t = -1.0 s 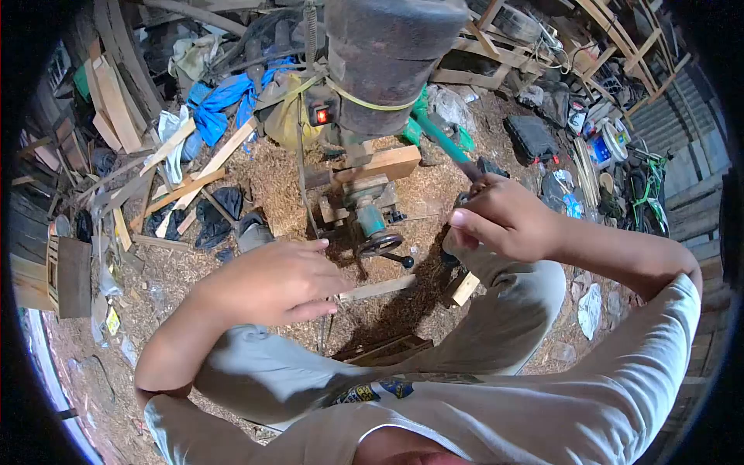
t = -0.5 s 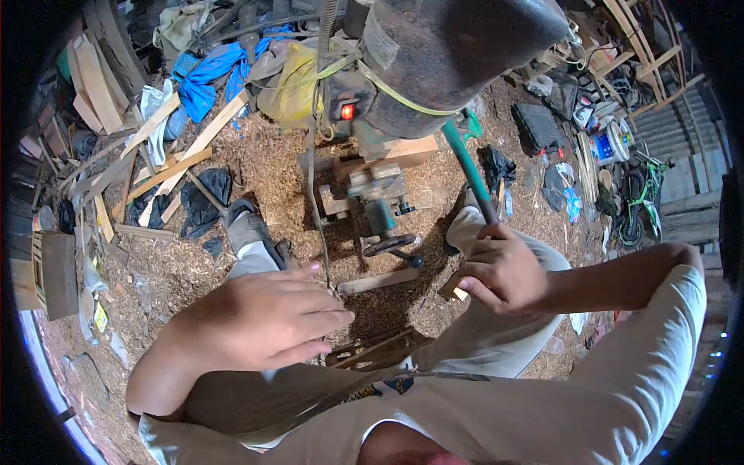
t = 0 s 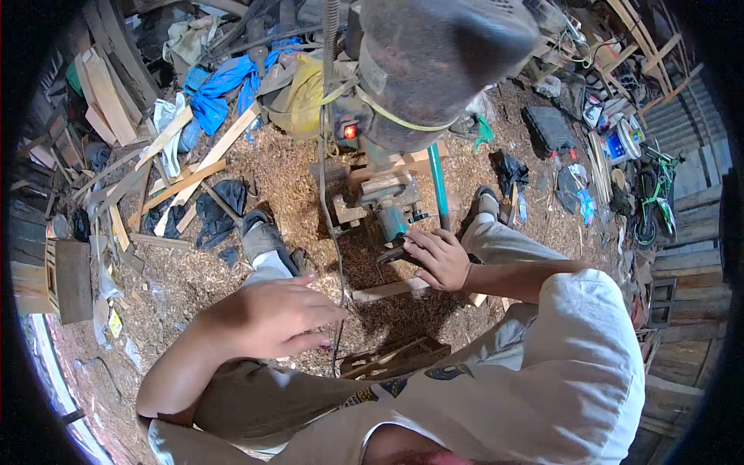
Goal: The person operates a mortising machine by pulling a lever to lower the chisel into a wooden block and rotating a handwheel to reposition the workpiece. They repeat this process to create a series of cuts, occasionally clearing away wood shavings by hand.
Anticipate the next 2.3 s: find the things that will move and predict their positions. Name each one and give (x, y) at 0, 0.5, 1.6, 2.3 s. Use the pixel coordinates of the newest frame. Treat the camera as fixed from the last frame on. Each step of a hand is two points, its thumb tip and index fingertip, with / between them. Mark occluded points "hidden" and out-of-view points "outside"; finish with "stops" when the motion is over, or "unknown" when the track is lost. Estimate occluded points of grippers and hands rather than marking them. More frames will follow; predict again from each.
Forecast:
green machine lever with black grip: (441, 194) (455, 192) (603, 103) hidden
left hand: (325, 342)/(341, 313) (338, 323)/(345, 296) (397, 337)/(405, 304) (419, 288)/(431, 253)
right hand: (418, 273)/(407, 243) (430, 294)/(420, 260) (666, 139)/(619, 58) (536, 55)/(490, 39)

